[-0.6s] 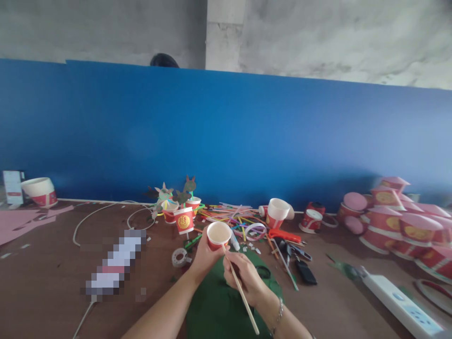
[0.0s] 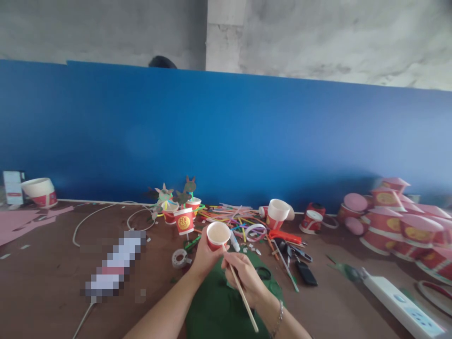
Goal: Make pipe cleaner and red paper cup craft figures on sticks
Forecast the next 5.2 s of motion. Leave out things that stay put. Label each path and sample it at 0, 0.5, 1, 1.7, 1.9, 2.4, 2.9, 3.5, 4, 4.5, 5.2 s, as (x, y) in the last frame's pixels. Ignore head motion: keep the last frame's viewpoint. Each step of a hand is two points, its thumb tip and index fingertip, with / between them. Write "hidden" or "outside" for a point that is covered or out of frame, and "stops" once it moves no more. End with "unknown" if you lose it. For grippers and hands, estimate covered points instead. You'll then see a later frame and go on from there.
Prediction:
wooden stick: (242, 293) (242, 293) (242, 292) (246, 288) (246, 286) (244, 286) (247, 281) (258, 276) (280, 271) hidden hidden
black-handled scissors: (251, 281) (251, 281) (251, 281) (251, 281) (251, 281) (251, 281) (251, 281) (251, 281) (251, 281) (251, 281) (262, 270)
right hand: (224, 250)/(225, 268) (225, 251)/(225, 269) (226, 248)/(225, 266) (226, 248)/(227, 266) (229, 248)/(226, 263) (226, 247)/(223, 265) (224, 251)/(228, 265) (234, 253)/(241, 268) (256, 243)/(262, 258) (266, 253)/(261, 250) (267, 270)/(245, 253)

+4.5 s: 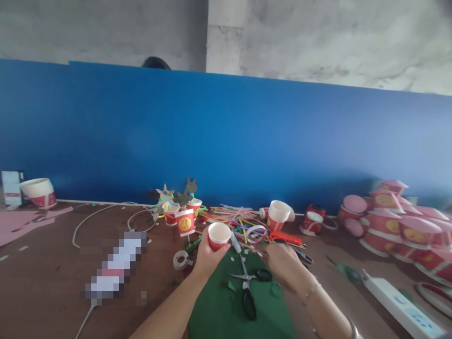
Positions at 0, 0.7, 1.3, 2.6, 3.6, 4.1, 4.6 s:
red paper cup: (219, 236) (221, 237) (221, 239) (222, 239) (227, 243) (213, 233) (216, 234)
black-handled scissors: (249, 283) (267, 272) (228, 249) (226, 248) (227, 244) (238, 272) (240, 275)
left hand: (228, 244)/(217, 227) (229, 244)/(219, 227) (232, 250)/(223, 229) (228, 249)/(225, 229) (225, 253)/(227, 231) (221, 237)/(208, 226) (224, 240)/(211, 225)
right hand: (268, 255)/(263, 252) (269, 273)/(248, 255) (238, 249)/(223, 237) (235, 250)/(223, 242) (237, 250)/(225, 247) (254, 268)/(236, 252) unknown

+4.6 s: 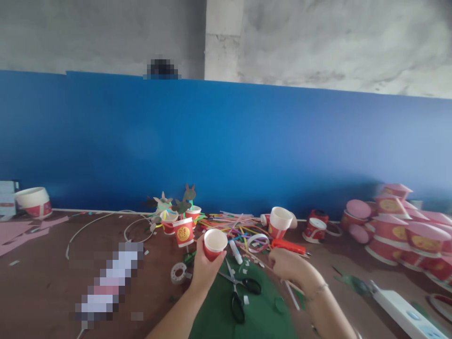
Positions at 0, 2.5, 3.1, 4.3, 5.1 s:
red paper cup: (215, 244) (225, 258) (230, 259) (222, 249) (210, 247)
wooden stick: hidden (273, 232) (262, 230) (223, 255) (253, 226)
left hand: (223, 250)/(209, 234) (238, 268)/(231, 246) (241, 271)/(229, 245) (232, 260)/(217, 237) (223, 254)/(212, 242)

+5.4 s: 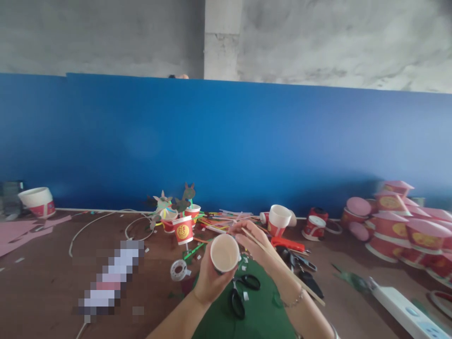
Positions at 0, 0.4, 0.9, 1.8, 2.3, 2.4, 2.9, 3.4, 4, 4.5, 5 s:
red paper cup: (225, 254) (228, 256) (229, 255) (231, 256) (230, 256) (231, 257) (230, 256) (232, 258) (237, 262) (236, 260) (233, 257)
wooden stick: (279, 264) (267, 282) (235, 285) (238, 286) (239, 287) (240, 287) (237, 287) (233, 287) (251, 287) (242, 284) (236, 282)
left hand: (233, 265)/(221, 239) (236, 268)/(227, 241) (236, 270)/(228, 240) (237, 272)/(229, 241) (238, 272)/(230, 241) (238, 272)/(229, 241) (237, 270)/(228, 240) (236, 273)/(232, 243) (236, 277)/(235, 246) (236, 275)/(234, 244) (234, 270)/(228, 242)
right hand: (238, 237)/(235, 231) (236, 242)/(231, 233) (239, 243)/(233, 237) (240, 245)/(233, 236) (239, 244)/(234, 237) (238, 244)/(233, 237) (238, 242)/(234, 234) (241, 242)/(235, 237) (243, 246)/(237, 238) (241, 243)/(238, 236) (240, 238)/(241, 238)

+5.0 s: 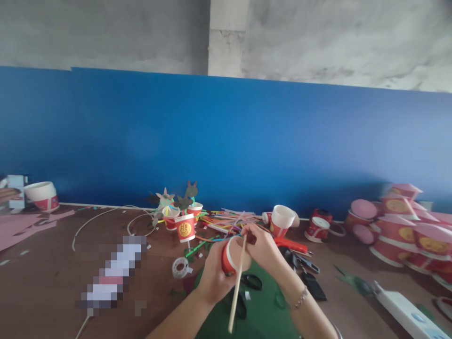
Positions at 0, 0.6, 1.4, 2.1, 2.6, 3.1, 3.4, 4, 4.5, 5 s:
red paper cup: (235, 256) (229, 255) (227, 263) (229, 256) (224, 251) (230, 252) (219, 247) (214, 241) stops
wooden stick: (238, 282) (268, 234) (251, 238) (228, 240) (229, 244) (264, 216) (270, 282) stops
black-handled scissors: (242, 289) (242, 289) (242, 289) (242, 289) (242, 289) (242, 289) (242, 289) (237, 286) (237, 275) (233, 275)
left hand: (236, 270)/(231, 241) (233, 260)/(221, 237) (232, 265)/(224, 242) (236, 260)/(228, 242) (236, 263)/(227, 238) (243, 269)/(232, 242) (224, 244)/(223, 241) (209, 232)/(220, 238) (205, 232)/(218, 238) (209, 233)/(219, 236)
right hand: (243, 238)/(244, 237) (234, 236)/(247, 256) (221, 253)/(229, 270) (234, 238)/(235, 244) (228, 248)/(233, 263) (258, 224)/(258, 234) (261, 260)/(256, 260) (251, 285)/(235, 258) (238, 276)/(227, 257) (242, 281)/(228, 256)

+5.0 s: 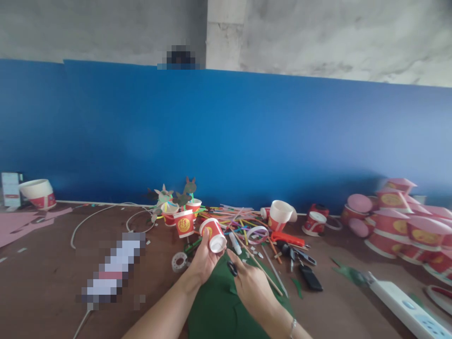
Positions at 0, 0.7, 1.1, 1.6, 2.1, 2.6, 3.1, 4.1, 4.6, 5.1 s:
black-handled scissors: (232, 266) (232, 267) (232, 267) (242, 257) (232, 265) (243, 270) (242, 271) (243, 268) (243, 271) (243, 256)
left hand: (208, 228)/(218, 231) (209, 228)/(218, 231) (211, 228)/(219, 232) (215, 231)/(218, 233) (214, 231)/(218, 233) (213, 232)/(217, 232) (213, 233)/(217, 233) (216, 234)/(221, 233) (216, 235)/(223, 236) (220, 235)/(226, 239)
right hand: (241, 274)/(227, 251) (241, 273)/(227, 251) (238, 272)/(227, 253) (232, 258)/(225, 262) (240, 270)/(228, 250) (233, 256)/(225, 262) (233, 254)/(224, 259) (234, 252)/(230, 264) (235, 254)/(229, 260) (231, 254)/(234, 270)

